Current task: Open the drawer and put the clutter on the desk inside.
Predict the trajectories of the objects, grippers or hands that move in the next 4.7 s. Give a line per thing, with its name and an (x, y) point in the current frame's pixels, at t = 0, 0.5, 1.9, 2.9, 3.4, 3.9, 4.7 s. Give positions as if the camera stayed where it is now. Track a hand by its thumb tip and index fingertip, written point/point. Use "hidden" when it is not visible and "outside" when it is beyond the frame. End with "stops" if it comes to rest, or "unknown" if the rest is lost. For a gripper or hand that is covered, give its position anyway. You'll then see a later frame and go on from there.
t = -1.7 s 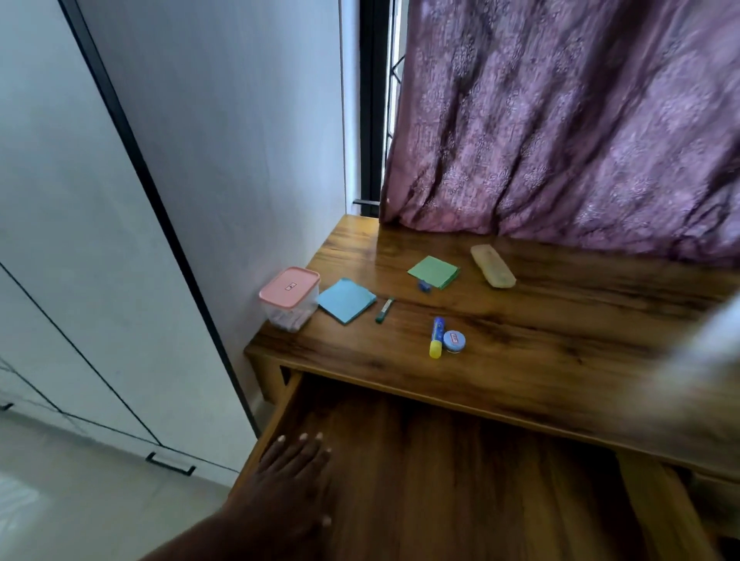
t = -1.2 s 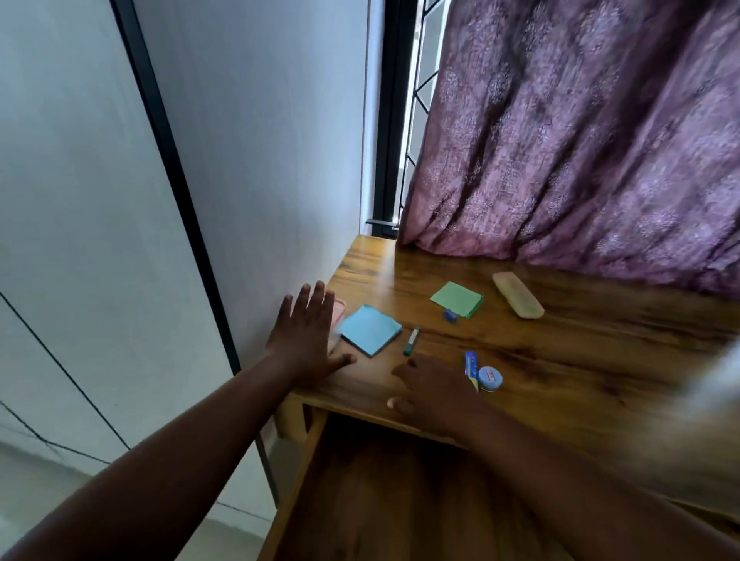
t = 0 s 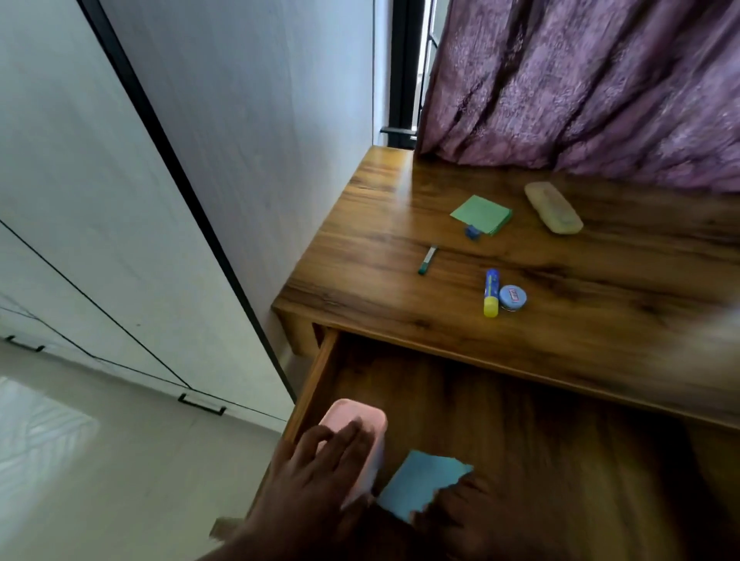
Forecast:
plastic box with pink lid: (322, 374) (332, 477) (396, 450) stops
blue sticky note pad: (399, 411) (408, 499) (419, 495) stops
blue and yellow glue stick: (491, 293) (491, 293) (496, 534) (491, 522) (489, 516) stops
small round blue tin: (512, 297) (512, 297) outside hidden hidden outside outside
slim green and white lead case: (427, 259) (427, 259) (427, 259) (440, 246) (455, 271) (559, 531) hidden
small blue sharpener: (472, 232) (472, 232) (472, 232) (477, 227) (485, 233) outside hidden

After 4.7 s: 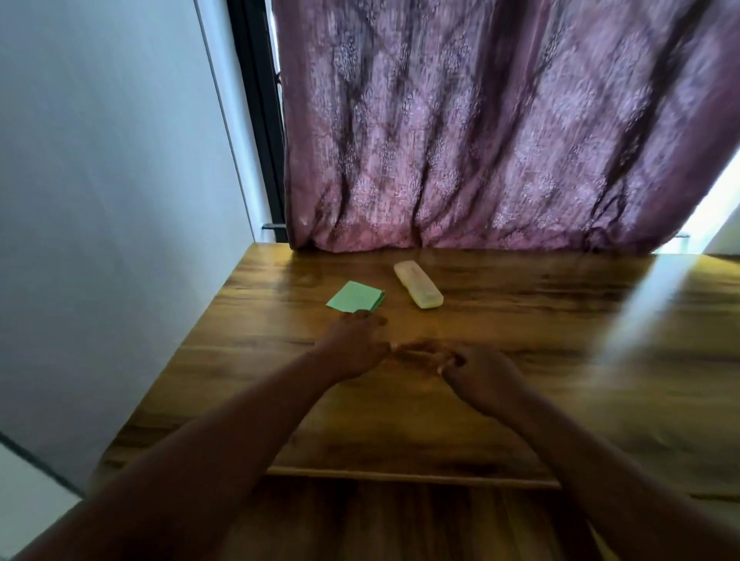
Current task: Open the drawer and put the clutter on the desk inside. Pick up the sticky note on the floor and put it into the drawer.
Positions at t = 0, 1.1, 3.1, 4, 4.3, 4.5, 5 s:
wooden desk drawer: (399, 526) (399, 526) outside (402, 495) stops
green sticky note pad: (355, 298) (368, 410) (376, 503) hidden hidden hidden hidden
pale yellow plastic case: (419, 285) (467, 376) outside hidden hidden hidden hidden
left hand: (396, 342)/(387, 319) (386, 496)/(365, 394) outside/(281, 550) (338, 492)/(305, 435) (352, 494)/(326, 436) outside/(506, 533) unknown
right hand: (442, 367)/(443, 373) (458, 401)/(469, 377) outside/(567, 554) (491, 508)/(516, 443) (548, 545)/(547, 473) outside unknown

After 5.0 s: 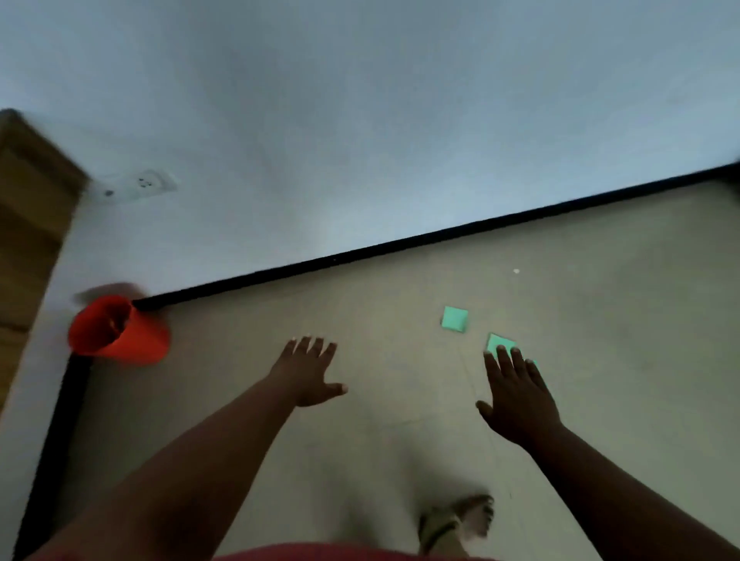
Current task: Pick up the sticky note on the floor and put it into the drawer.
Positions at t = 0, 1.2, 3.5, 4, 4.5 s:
left hand: (346, 385)/(333, 338) (486, 276)/(472, 262) unknown
right hand: (483, 430)/(495, 375) (548, 356)/(556, 341) unknown

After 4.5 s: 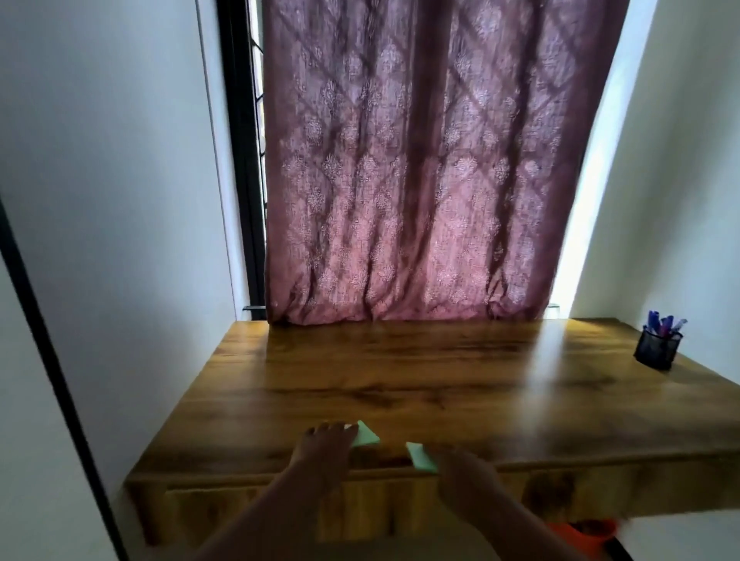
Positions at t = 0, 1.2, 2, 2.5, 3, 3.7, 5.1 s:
wooden desk drawer: (353, 507) (353, 507) (368, 527) outside outside outside outside
green sticky note: hidden (351, 425) (351, 425) (351, 425) (351, 425) (358, 465) (390, 487)
green sticky note: hidden (413, 420) (413, 420) (413, 420) (413, 420) (427, 506) (435, 483)

